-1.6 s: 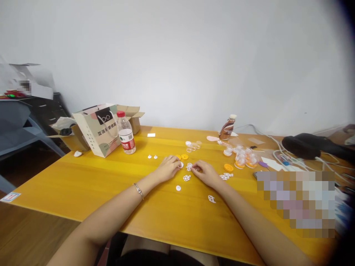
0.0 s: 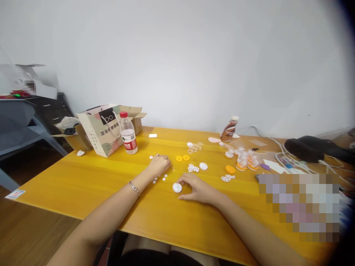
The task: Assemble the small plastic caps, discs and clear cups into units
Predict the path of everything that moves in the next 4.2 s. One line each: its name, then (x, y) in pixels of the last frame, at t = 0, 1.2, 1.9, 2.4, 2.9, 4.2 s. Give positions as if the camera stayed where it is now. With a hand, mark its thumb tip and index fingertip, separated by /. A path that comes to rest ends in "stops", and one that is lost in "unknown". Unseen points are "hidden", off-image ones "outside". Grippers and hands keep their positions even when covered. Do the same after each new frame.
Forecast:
white round plastic cap: (177, 188) (183, 179) (183, 179) (182, 181) (181, 181) (185, 172)
left hand: (169, 164)/(168, 166) (182, 177)/(182, 177) (182, 179)/(181, 179) (181, 180)/(180, 179) (180, 181)/(179, 181) (180, 170)/(183, 170)
right hand: (181, 197)/(179, 186) (183, 181)/(181, 178) (182, 182)/(180, 178) (220, 149)/(216, 151) (223, 156)/(224, 162) (187, 172)/(186, 167)

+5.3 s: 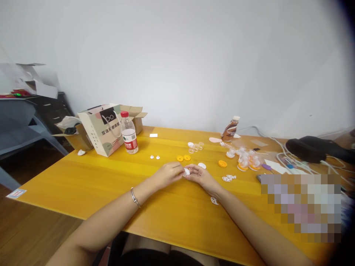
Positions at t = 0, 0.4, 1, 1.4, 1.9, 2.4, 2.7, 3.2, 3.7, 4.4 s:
white round plastic cap: (186, 172) (187, 170) (187, 171) (187, 171) (186, 173) (185, 175) (185, 176) (185, 176) (183, 176) (207, 156)
left hand: (183, 173)/(184, 174) (185, 176)/(187, 176) (165, 182)/(166, 177) (163, 174)/(166, 176) (175, 169)/(178, 170) (181, 170)/(183, 170) (182, 172)/(182, 171) (183, 172)/(184, 173) (185, 173)/(182, 168) (198, 169)/(198, 167)
right hand: (187, 176)/(185, 168) (188, 175)/(187, 166) (188, 175)/(186, 167) (188, 176)/(187, 168) (187, 177)/(185, 169) (186, 179)/(184, 171) (186, 179)/(184, 171) (185, 179)/(185, 169) (185, 179)/(185, 171) (205, 159)/(208, 152)

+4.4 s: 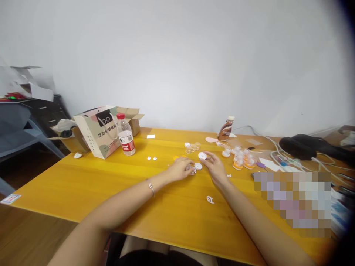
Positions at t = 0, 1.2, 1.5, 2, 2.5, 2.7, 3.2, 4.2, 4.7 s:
white round plastic cap: (202, 156) (200, 155) (188, 163) (186, 168) (185, 169) (185, 170) (181, 180) (179, 194) (179, 194)
orange plastic disc: hidden (185, 156) (181, 161) (183, 166) (182, 167) (182, 169) (181, 177) (179, 190) (179, 190)
bunch of white printed cutouts: (229, 176) (229, 176) (229, 176) (229, 176) (229, 176) (229, 176) (229, 176) (221, 176) (192, 174)
left hand: (194, 169)/(194, 167) (186, 158)/(186, 153) (179, 163)/(182, 156) (184, 170)/(185, 163) (184, 171)/(184, 164) (183, 173)/(186, 164) (183, 183)/(186, 178) (186, 175)/(192, 172) (187, 179)/(187, 177)
right hand: (201, 159)/(204, 152) (198, 158)/(201, 152) (187, 168)/(189, 160) (184, 172)/(185, 164) (184, 173)/(184, 166) (183, 173)/(185, 166) (193, 181)/(192, 171) (224, 182)/(221, 174) (196, 175)/(196, 177)

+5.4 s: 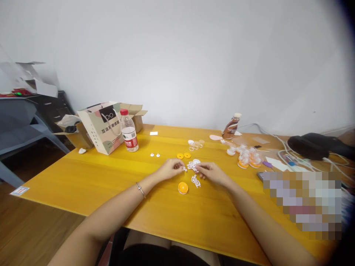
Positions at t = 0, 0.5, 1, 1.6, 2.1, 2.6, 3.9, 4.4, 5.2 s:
white printed figure cutout: hidden hidden (195, 171) (197, 158) (195, 161) (187, 168) (187, 165) stops
left hand: (183, 168)/(185, 169) (182, 168)/(185, 167) (185, 168)/(187, 167) (187, 171)/(193, 168) (185, 170)/(187, 171) (184, 166)/(186, 165) (187, 164)/(188, 163) (187, 164)/(188, 163) (188, 165)/(190, 161)
right hand: (195, 167)/(195, 172) (194, 170)/(198, 170) (193, 176)/(195, 176) (198, 161)/(199, 161) (194, 165)/(196, 164) (191, 167)/(194, 167) (190, 168)/(185, 165) (189, 169)/(185, 165) (193, 165)/(192, 165)

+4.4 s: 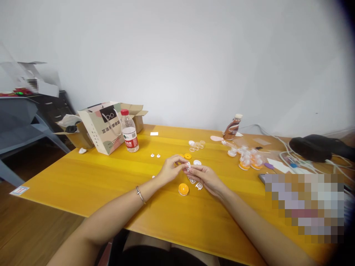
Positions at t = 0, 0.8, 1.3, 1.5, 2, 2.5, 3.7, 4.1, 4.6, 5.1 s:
white round plastic cap: (184, 192) (184, 192) (184, 192) (184, 192) (184, 192) (184, 192) (184, 190) (184, 191) (188, 180) (186, 177)
orange plastic disc: (184, 189) (184, 189) (184, 189) (184, 189) (184, 189) (184, 189) (183, 187) (183, 188) (187, 177) (185, 174)
white printed figure cutout: (188, 166) (190, 166) (194, 161) (194, 161) (190, 163) (188, 163) (183, 181) (185, 183) (190, 174) (187, 171)
left hand: (188, 165)/(188, 164) (189, 166)/(191, 162) (188, 173)/(187, 175) (187, 169)/(186, 171) (190, 165)/(189, 166) (189, 165)/(186, 165) (185, 184)/(184, 181) (187, 186)/(185, 185) (192, 154)/(189, 153) (194, 148)/(195, 144)
right hand: (190, 170)/(186, 166) (194, 166)/(193, 166) (196, 163)/(196, 161) (196, 164)/(196, 162) (192, 167)/(191, 162) (191, 167)/(191, 162) (186, 191)/(186, 185) (186, 190)/(186, 185) (188, 183)/(187, 175) (186, 179)/(184, 171)

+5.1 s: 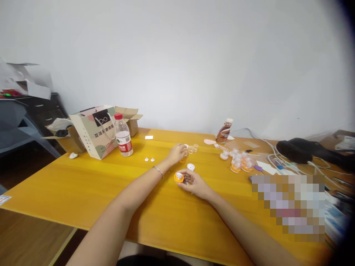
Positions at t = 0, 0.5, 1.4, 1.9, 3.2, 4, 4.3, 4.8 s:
clear plastic cup: (185, 151) (171, 168) (173, 174) (173, 179) (175, 177) (174, 174) stops
left hand: (187, 151)/(188, 148) (173, 169)/(177, 162) (173, 174)/(176, 170) (174, 173)/(170, 173) (174, 176)/(177, 174) (174, 181)/(181, 169) (174, 176)/(178, 175) (175, 176)/(179, 172)
right hand: (179, 183)/(177, 175) (179, 179)/(177, 171) (177, 182)/(175, 180) (176, 184)/(172, 179) (178, 183)/(174, 182) (179, 181)/(174, 176) stops

